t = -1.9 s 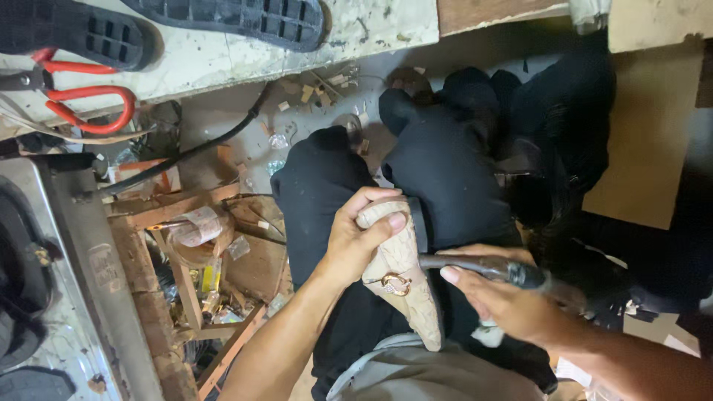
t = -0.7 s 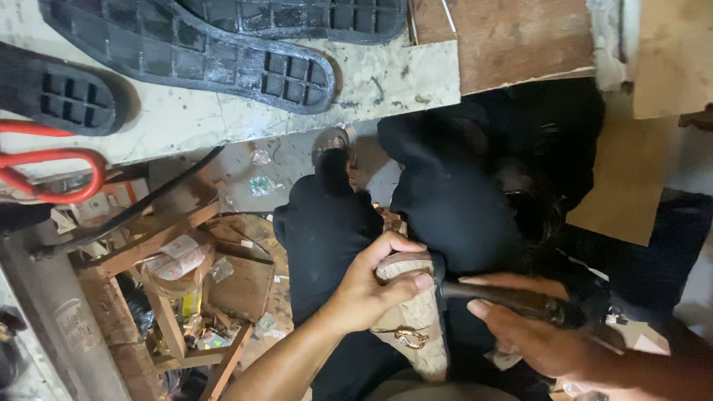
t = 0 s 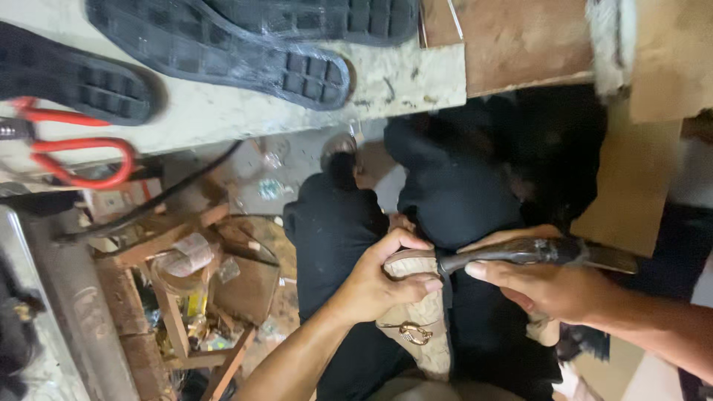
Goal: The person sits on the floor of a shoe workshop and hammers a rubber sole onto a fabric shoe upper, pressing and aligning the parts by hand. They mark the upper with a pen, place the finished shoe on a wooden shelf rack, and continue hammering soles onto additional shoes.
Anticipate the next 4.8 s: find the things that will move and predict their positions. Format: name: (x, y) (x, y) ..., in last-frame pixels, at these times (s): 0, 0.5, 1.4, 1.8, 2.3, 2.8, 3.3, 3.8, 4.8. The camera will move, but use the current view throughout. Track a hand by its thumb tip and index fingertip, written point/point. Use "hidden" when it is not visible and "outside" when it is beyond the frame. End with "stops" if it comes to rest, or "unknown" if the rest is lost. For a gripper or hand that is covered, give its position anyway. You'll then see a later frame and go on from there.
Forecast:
beige shoe with black sole: (418, 314) outside outside (407, 281) (408, 278) (413, 280) (409, 276) (410, 282) (406, 245)
hammer with white-wrapped handle: (548, 252) outside outside (567, 345) (522, 326) (526, 341) (556, 378) (543, 340) outside
left hand: (434, 286)/(427, 251) outside/(431, 389) (373, 378)/(400, 341) (404, 307)/(411, 275) (418, 322)/(421, 294) (421, 324)/(424, 295) (407, 307)/(418, 283) (406, 316)/(420, 284) (341, 274)/(333, 241)
right hand: (483, 274)/(466, 263) outside/(479, 382) outside (511, 339)/(493, 307) (473, 343)/(487, 352) (467, 333)/(486, 348) (494, 366)/(508, 377) (496, 355)/(507, 358) outside/(539, 398)

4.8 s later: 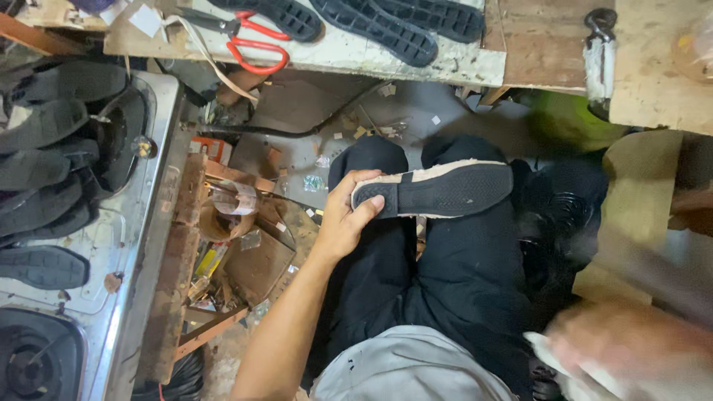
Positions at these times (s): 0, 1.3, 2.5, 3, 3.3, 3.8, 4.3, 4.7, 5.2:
beige shoe with black sole: (435, 192) (428, 194) (434, 191) (435, 186) (433, 186) (435, 188) (443, 185) (416, 171) (428, 192)
hammer with white-wrapped handle: (607, 323) (500, 249) (591, 291) (573, 254) (626, 357) (480, 244) (471, 238) (478, 190) (481, 233)
left hand: (378, 201)/(379, 177) (377, 201)/(378, 180) (415, 221)/(412, 176) (412, 213)/(411, 172) (409, 212)/(404, 174) (410, 216)/(407, 179) (391, 217)/(396, 155) (387, 181)/(371, 135) (388, 217)/(375, 169)
right hand: (530, 344)/(524, 309) (476, 269)/(492, 238) (521, 292)/(523, 270) (525, 262)/(532, 253) (512, 287)/(515, 278) (471, 277)/(478, 260) (460, 259)/(471, 249) (454, 225)/(464, 216) (468, 266)/(479, 254)

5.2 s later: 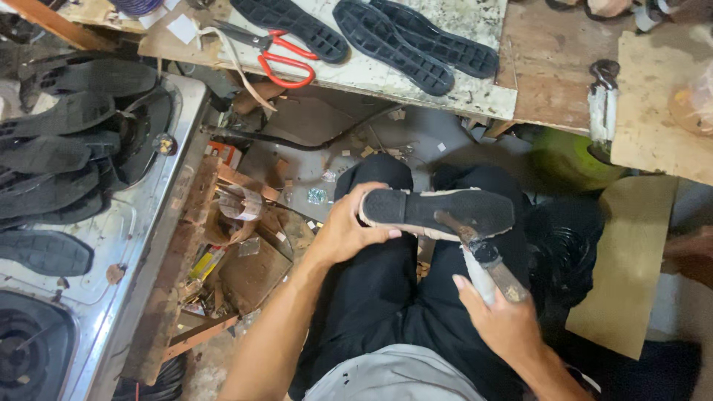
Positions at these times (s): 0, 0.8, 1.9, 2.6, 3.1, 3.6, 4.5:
beige shoe with black sole: (435, 213) (440, 222) (449, 217) (444, 219) (449, 223) (448, 215) (441, 201)
hammer with white-wrapped handle: (482, 258) (491, 311) (578, 377) (457, 265) (618, 347) (562, 239) (567, 312)
left hand: (394, 234)/(385, 187) (396, 251)/(386, 204) (415, 215)/(422, 188) (402, 246)/(399, 205) (429, 242)/(456, 182) (436, 253)/(451, 179) (423, 235)/(448, 177)
right hand: (467, 290)/(479, 278) (428, 281)/(433, 258) (469, 297)/(476, 288) (453, 293)/(464, 282) (534, 296)/(535, 293) (533, 284)/(541, 271) (498, 297)/(502, 295)

